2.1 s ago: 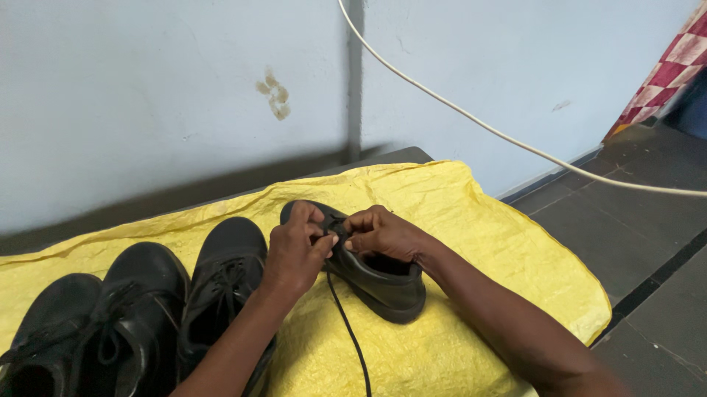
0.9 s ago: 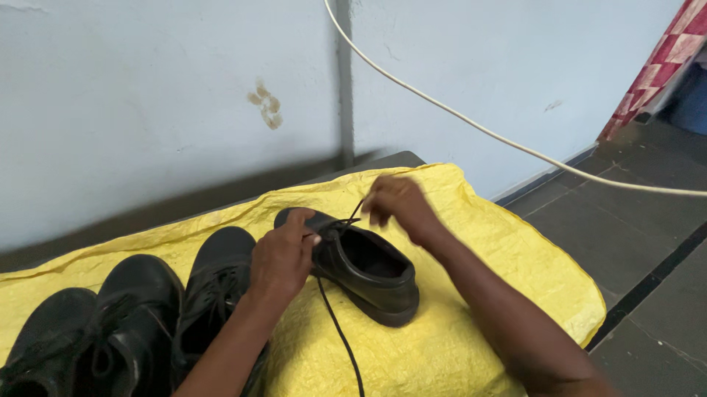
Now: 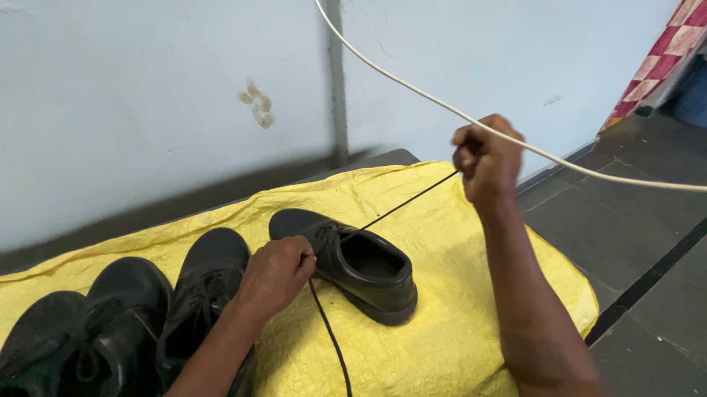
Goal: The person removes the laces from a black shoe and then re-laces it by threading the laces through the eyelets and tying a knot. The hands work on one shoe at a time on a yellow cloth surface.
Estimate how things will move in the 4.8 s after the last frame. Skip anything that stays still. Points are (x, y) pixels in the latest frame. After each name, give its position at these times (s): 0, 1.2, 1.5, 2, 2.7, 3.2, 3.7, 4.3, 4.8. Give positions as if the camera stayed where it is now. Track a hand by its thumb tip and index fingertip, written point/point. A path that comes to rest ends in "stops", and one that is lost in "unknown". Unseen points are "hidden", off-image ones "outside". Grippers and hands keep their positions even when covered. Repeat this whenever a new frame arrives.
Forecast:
black leather shoe: (347, 264) (349, 275) (332, 245) (331, 251) (304, 241) (290, 250) stops
black shoelace: (337, 235) (325, 250) (308, 223) (309, 229) (307, 238) (290, 254) (292, 256) (296, 250) (303, 250)
left hand: (311, 258)/(305, 258) (303, 233)/(300, 221) (275, 211)/(268, 196) (242, 198)/(250, 192) (296, 210)/(290, 207) (281, 237)/(278, 232) (276, 240)/(269, 240) (284, 245)/(286, 240) (289, 251)/(292, 245)
right hand: (479, 127)/(483, 136) (357, 230)/(332, 207) (353, 221)/(350, 210) (358, 199)/(354, 197) (343, 235)/(336, 218) (333, 249)/(327, 236) (332, 248)/(322, 230) stops

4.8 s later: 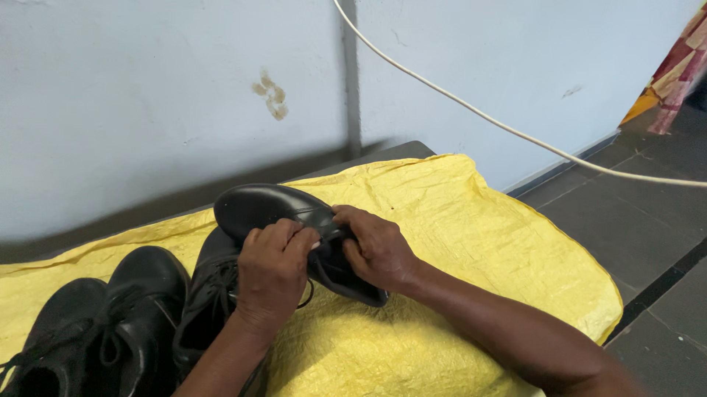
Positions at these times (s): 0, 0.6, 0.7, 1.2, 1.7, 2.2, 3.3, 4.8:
black leather shoe: (312, 238) (313, 236) (314, 236) (314, 239) (312, 234) (307, 235) (330, 223) (323, 269)
black shoelace: (323, 239) (328, 230) (329, 231) (323, 238) (317, 240) (316, 245) (367, 204) (322, 244)
left hand: (308, 240)/(312, 234) (315, 240)/(319, 224) (319, 240)/(322, 225) (314, 237)/(305, 234) (312, 236)/(293, 236) (317, 239)/(294, 238) (388, 269)/(386, 232) (305, 200)/(303, 197)
right hand: (349, 240)/(338, 217) (349, 233)/(355, 225) (349, 232)/(356, 225) (350, 260)/(350, 250) (348, 261)/(342, 237) (325, 254)/(333, 244) (406, 189)/(408, 194) (360, 261)/(352, 259)

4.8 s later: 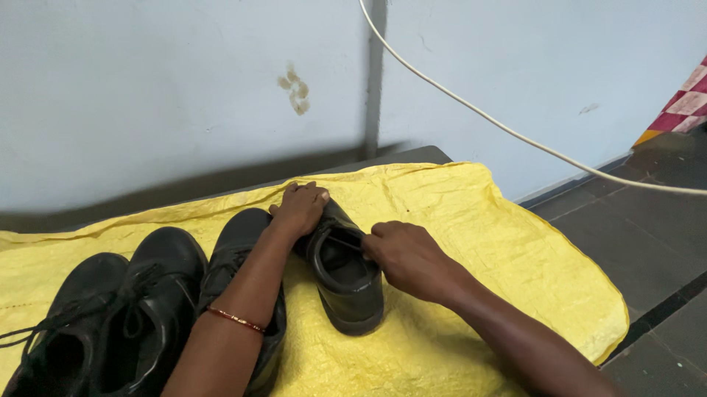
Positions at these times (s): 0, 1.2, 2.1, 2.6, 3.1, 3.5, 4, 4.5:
black shoelace: (345, 237) (361, 274) (350, 220) (340, 233) (328, 213) (341, 204) (336, 213) (333, 224)
left hand: (325, 195)/(323, 191) (324, 253)/(336, 239) (331, 249)/(339, 238) (320, 220)/(319, 215) (328, 235)/(325, 214) (332, 225)/(334, 215) (336, 230)/(332, 227) (331, 223)/(333, 226)
right hand: (381, 256)/(374, 254) (410, 324)/(407, 306) (341, 184)/(333, 160) (328, 234)/(332, 208) (344, 191)/(340, 191) (356, 170)/(356, 168) (336, 179)/(337, 169) (338, 235)/(341, 225)

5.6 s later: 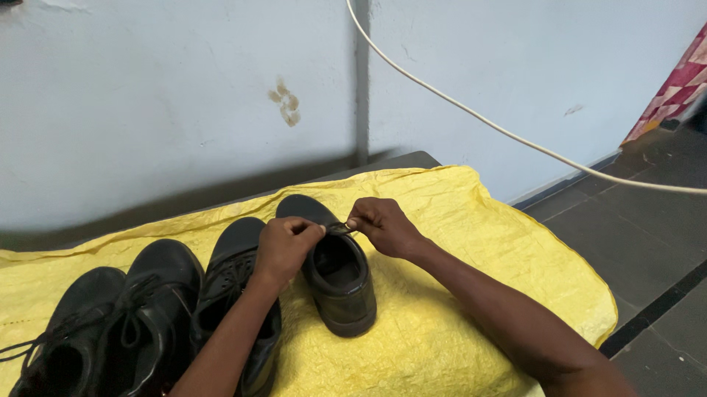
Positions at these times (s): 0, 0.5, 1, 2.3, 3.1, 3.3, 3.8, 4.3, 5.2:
left hand: (321, 228)/(320, 231) (329, 239)/(322, 229) (329, 240)/(329, 228) (325, 239)/(320, 230) (328, 241)/(322, 229) (324, 239)/(323, 230) (324, 236)/(321, 230) stops
right hand: (347, 221)/(355, 225) (352, 226)/(363, 227) (347, 223)/(337, 224) (337, 221)/(333, 217) (333, 227)/(335, 219) (334, 226)/(337, 218) (338, 231)/(323, 212) (330, 246)/(329, 227) (333, 243)/(332, 222)

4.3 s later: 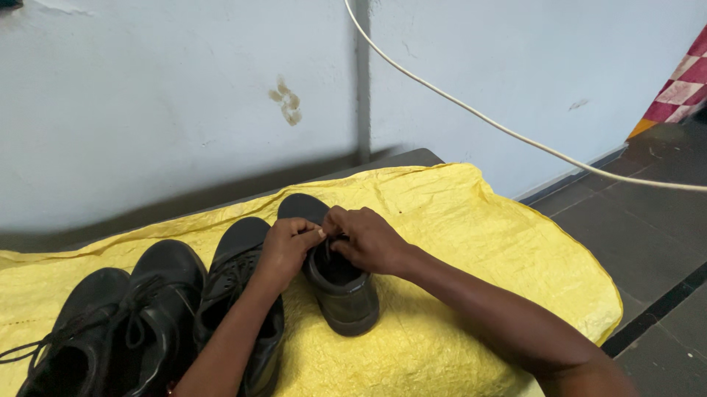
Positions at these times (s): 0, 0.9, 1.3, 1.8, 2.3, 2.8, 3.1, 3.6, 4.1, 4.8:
left hand: (322, 232)/(321, 238) (322, 230)/(317, 232) (324, 249)/(322, 243) (324, 254)/(330, 232) (325, 250)/(322, 246) (331, 250)/(322, 248) (329, 252)/(321, 249) (323, 245)/(316, 242) (322, 243)/(316, 239) (321, 237)/(321, 233)
right hand: (330, 244)/(328, 225) (333, 241)/(332, 220) (336, 237)/(337, 221) (336, 237)/(338, 224) (344, 221)/(345, 219) (346, 230)/(337, 215) (348, 222)/(347, 218) (338, 256)/(347, 236) (340, 227)/(345, 223) (336, 239)/(341, 229)

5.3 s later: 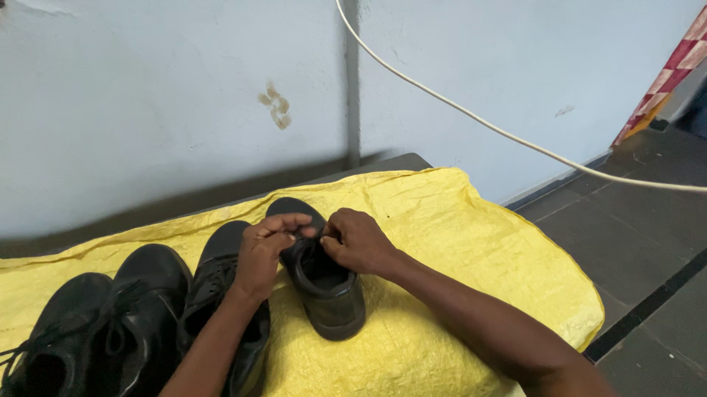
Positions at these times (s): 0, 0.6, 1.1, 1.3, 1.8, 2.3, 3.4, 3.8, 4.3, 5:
black shoelace: (309, 237) (304, 231) (296, 232) (300, 232) (306, 232) (301, 228) (317, 237) (314, 237) (314, 237) (316, 244)
left hand: (289, 240)/(305, 221) (285, 219)/(290, 200) (233, 205)/(224, 182) (270, 208)/(276, 194) (285, 221)/(284, 218) (262, 209)/(259, 199) (319, 245)/(313, 235) (316, 240)/(314, 236) (311, 252)/(309, 242) (318, 250)/(313, 240)
right hand: (325, 242)/(334, 239) (318, 244)/(331, 237) (320, 242)/(332, 237) (322, 240)/(332, 234) (318, 236)/(326, 224) (314, 257)/(308, 217) (321, 234)/(317, 231) (318, 240)/(318, 234) (319, 240)/(320, 236) (319, 261)/(319, 241)

